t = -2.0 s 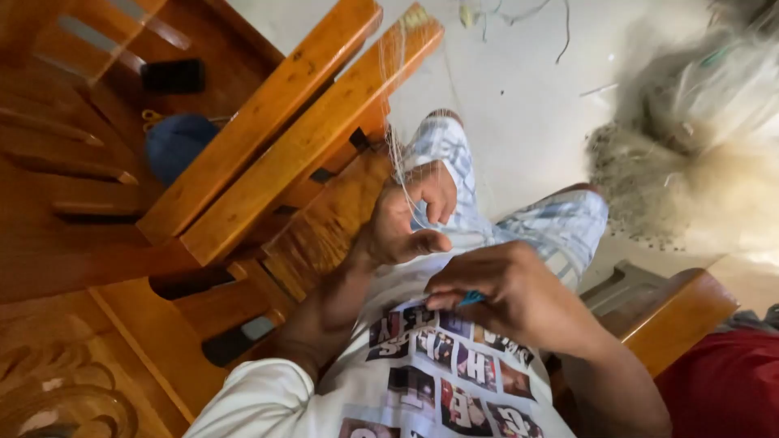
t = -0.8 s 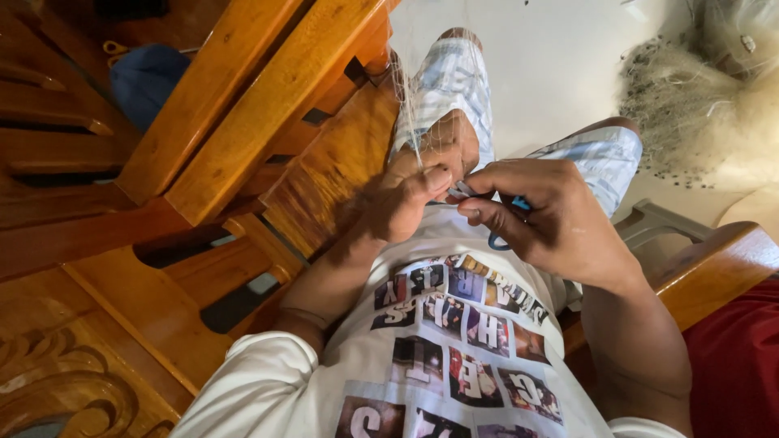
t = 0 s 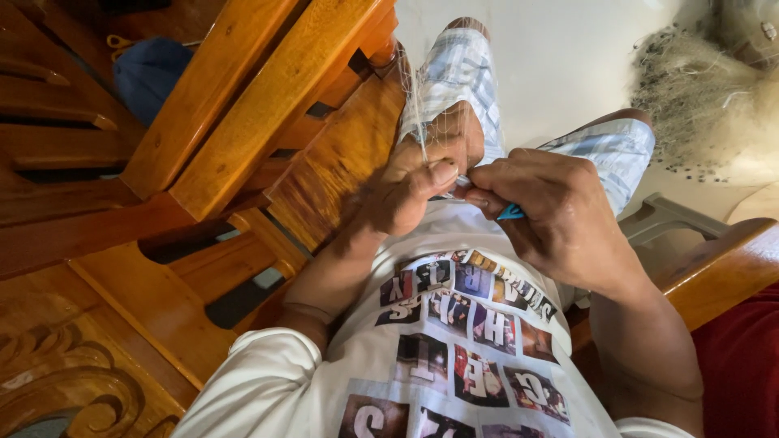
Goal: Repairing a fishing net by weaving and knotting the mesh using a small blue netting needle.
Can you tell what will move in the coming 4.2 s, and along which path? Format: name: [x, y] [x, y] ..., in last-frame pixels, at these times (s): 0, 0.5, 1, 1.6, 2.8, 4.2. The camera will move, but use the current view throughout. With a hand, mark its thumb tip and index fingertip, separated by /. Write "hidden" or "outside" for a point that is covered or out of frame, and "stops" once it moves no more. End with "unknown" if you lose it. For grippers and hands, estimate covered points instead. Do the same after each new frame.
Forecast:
blue-handled scissors: [482, 201] [513, 186] [498, 183] [482, 183] [443, 191] [443, 191]
blue netting needle: [511, 213] [563, 114] [539, 115] [517, 125] [524, 116] [529, 134]
white nylon fishing net: [415, 107] [367, 66] [344, 64] [359, 79] [365, 80] [399, 87]
left hand: [444, 171]/[435, 191] [386, 127]/[400, 156] [367, 116]/[386, 123] [382, 107]/[377, 95] [391, 106]/[388, 96] [427, 156]/[430, 112]
right hand: [478, 200]/[465, 189] [516, 104]/[491, 102] [474, 116]/[477, 112] [459, 130]/[464, 126] [459, 126]/[479, 115] [466, 140]/[475, 133]

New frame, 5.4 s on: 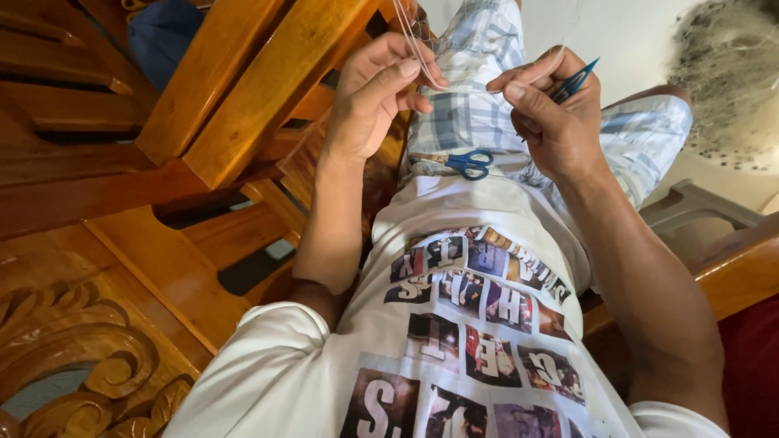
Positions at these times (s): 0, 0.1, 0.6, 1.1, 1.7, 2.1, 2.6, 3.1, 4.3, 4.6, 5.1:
blue-handled scissors: [456, 162] [456, 162] [456, 162] [456, 162] [456, 162] [456, 162] [476, 146] [502, 123] [491, 104] [491, 105] [493, 140]
blue netting needle: [570, 85] [571, 85] [580, 82] [584, 77] [577, 79] [558, 97] [536, 117] [514, 136] [495, 141] [495, 139] [520, 110]
white nylon fishing net: [414, 43] [411, 42] [422, 48] [430, 38] [428, 43] [422, 38] [416, 44] [417, 50] [428, 62] [432, 64] [443, 70]
left hand: [416, 69]/[427, 65] [422, 74]/[425, 69] [439, 76]/[432, 76] [438, 70]/[451, 67] [440, 83]/[443, 73] [448, 89]/[448, 68] [441, 93]/[438, 72] [442, 90]/[437, 69] [453, 99]/[451, 80] [456, 98]/[454, 81] [461, 98]/[464, 71]
right hand: [508, 85]/[522, 87] [509, 84]/[523, 86] [513, 81]/[524, 82] [514, 79]/[527, 76] [514, 82]/[517, 78] [471, 132]/[451, 130] [450, 165]/[449, 160] [489, 117]/[496, 116] [481, 98]/[498, 105] [488, 99]/[506, 123] [465, 110]/[476, 143]

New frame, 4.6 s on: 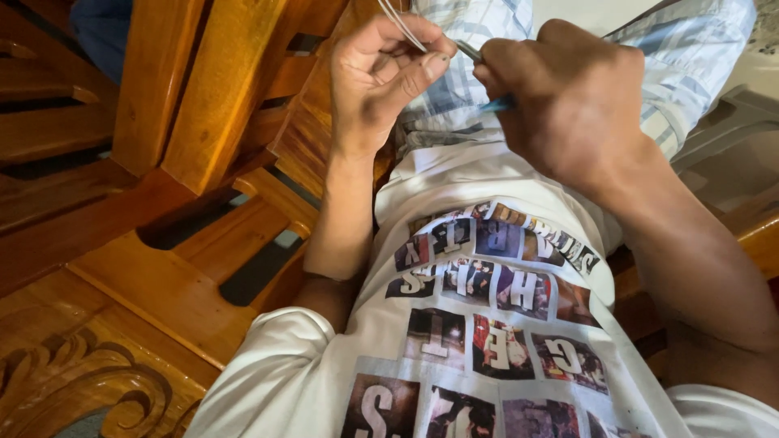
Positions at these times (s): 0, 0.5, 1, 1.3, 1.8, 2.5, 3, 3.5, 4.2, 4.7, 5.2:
blue-handled scissors: [487, 63] [493, 112] [513, 136] [459, 130] stops
blue netting needle: [497, 105] [525, 66] [500, 95] [526, 85] [607, 53] [637, 56] [665, 49] [565, 110] [593, 39] [663, 37] [637, 45]
white nylon fishing net: [404, 22] [422, 25] [391, 14] [364, 0] [398, 16] [405, 1] [476, 17] [407, 16] [393, 7] [422, 7] outside
left hand: [442, 62]/[436, 39] [449, 58]/[448, 22] [421, 47]/[418, 27] [372, 35]/[374, 43] [479, 119]/[484, 111] [510, 119]/[515, 55] [542, 112]/[546, 92] [484, 105]/[490, 96] [463, 102]/[469, 96] [467, 64]/[476, 50] [457, 79]/[463, 63]
right hand: [483, 54]/[510, 81] [454, 77]/[473, 116] [470, 116]/[465, 117] [456, 105]/[436, 112] [678, 40]/[585, 61] outside outside [540, 102]/[513, 56] [508, 53]/[504, 50] [545, 36]/[550, 32] [527, 38]/[527, 35]

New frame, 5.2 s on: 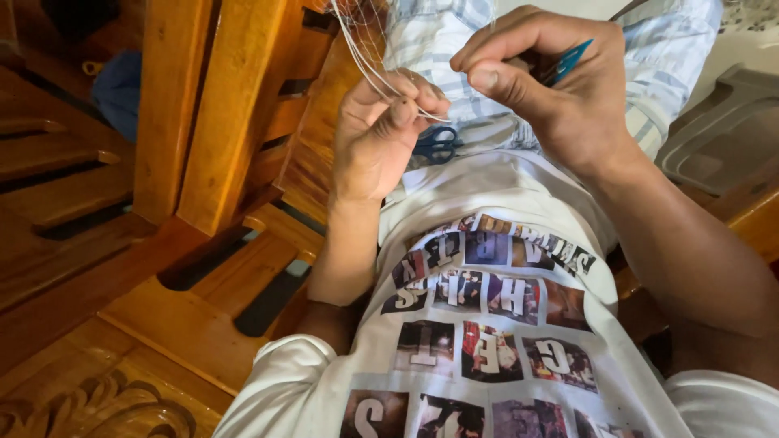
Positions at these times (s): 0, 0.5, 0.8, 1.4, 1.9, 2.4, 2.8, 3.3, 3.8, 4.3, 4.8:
blue netting needle: [564, 64] [545, 110] [528, 136] [495, 103] [488, 110] [470, 138] [455, 162] [454, 150] [450, 142] [488, 165] [526, 188]
white nylon fishing net: [368, 51] [359, 58] [366, 63] [371, 69] [375, 73] [361, 72] [360, 74] [368, 77] [372, 81] [372, 86] [435, 125]
left hand: [412, 112]/[414, 98] [422, 124]/[418, 108] [421, 124]/[422, 111] [429, 130]/[432, 116] [447, 157]/[441, 123] [435, 150]/[445, 137] [434, 152]/[435, 144] [435, 153]/[435, 145] [427, 147]/[427, 138] [432, 145]/[437, 132] [475, 185]/[478, 184]
right hand: [465, 71]/[468, 66] [456, 102]/[462, 99] [447, 115]/[450, 107] [471, 101]/[491, 87] [422, 151]/[465, 131] [457, 219]/[467, 211] [448, 168]/[488, 138] [447, 157]/[482, 141] [444, 154]/[480, 131] [442, 161]/[454, 132] [453, 301]/[443, 297]

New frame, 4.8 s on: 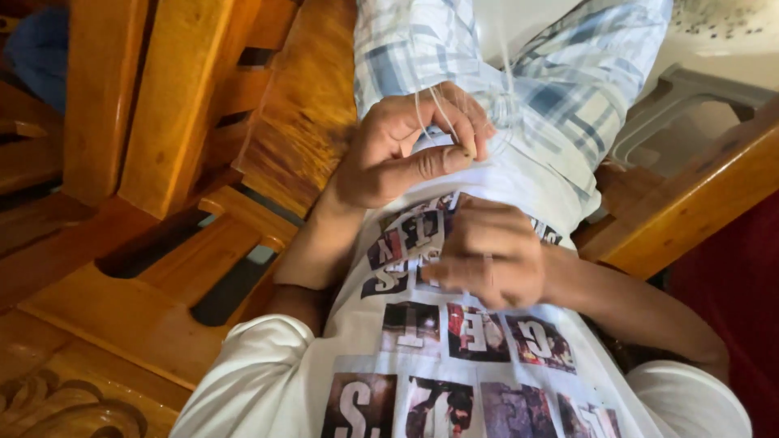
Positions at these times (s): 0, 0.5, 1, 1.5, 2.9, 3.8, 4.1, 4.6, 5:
blue netting needle: [514, 162] [550, 186] [520, 255] hidden [413, 222] hidden hidden [496, 128] [444, 150]
white nylon fishing net: [424, 95] [380, 66] [342, 86] [306, 64] [309, 83] [331, 66] [331, 66] [324, 66] [320, 67]
left hand: [464, 159]/[466, 159] [454, 128]/[454, 118] [405, 186]/[409, 170] [364, 154]/[382, 144] [385, 174]/[400, 167] [414, 117]/[407, 139] [415, 98]/[398, 124] [367, 107]/[392, 124] [381, 108]/[404, 108]
right hand: [440, 280]/[429, 277] [540, 188]/[520, 174] [541, 245]/[505, 253] [369, 293]/[352, 293] [388, 301]/[383, 316] [427, 275]/[400, 273] [503, 232]/[482, 236] [514, 142]/[476, 122] [453, 165]/[464, 138]

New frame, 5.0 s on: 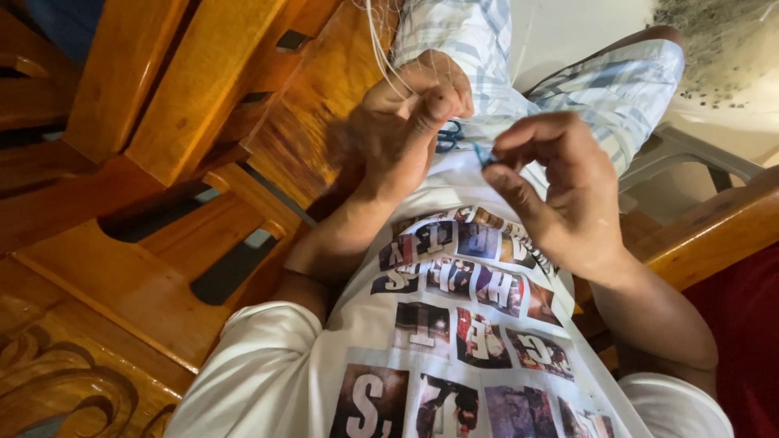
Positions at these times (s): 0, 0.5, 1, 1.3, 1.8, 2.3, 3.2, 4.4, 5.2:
blue netting needle: [486, 157] [493, 133] [502, 103] [746, 208] [634, 166] [571, 142] [504, 79] hidden [534, 162]
white nylon fishing net: [389, 55] [388, 49] [386, 37] [382, 49] [376, 39] [407, 43] [408, 40] [394, 41] [402, 36]
left hand: [444, 105]/[456, 109] [437, 109]/[449, 114] [456, 117]/[447, 118] [465, 148]/[459, 135] [434, 132]/[438, 115] [471, 148]/[463, 124] [469, 128]/[457, 112] [472, 129]/[453, 119] [453, 118]/[441, 107]
right hand: [490, 173]/[508, 148] [498, 146]/[518, 120] [522, 121]/[497, 97] outside/[706, 196] [487, 199]/[461, 201] [590, 160]/[548, 129] [515, 48]/[530, 63] [444, 260]/[440, 261] [591, 176]/[557, 189]

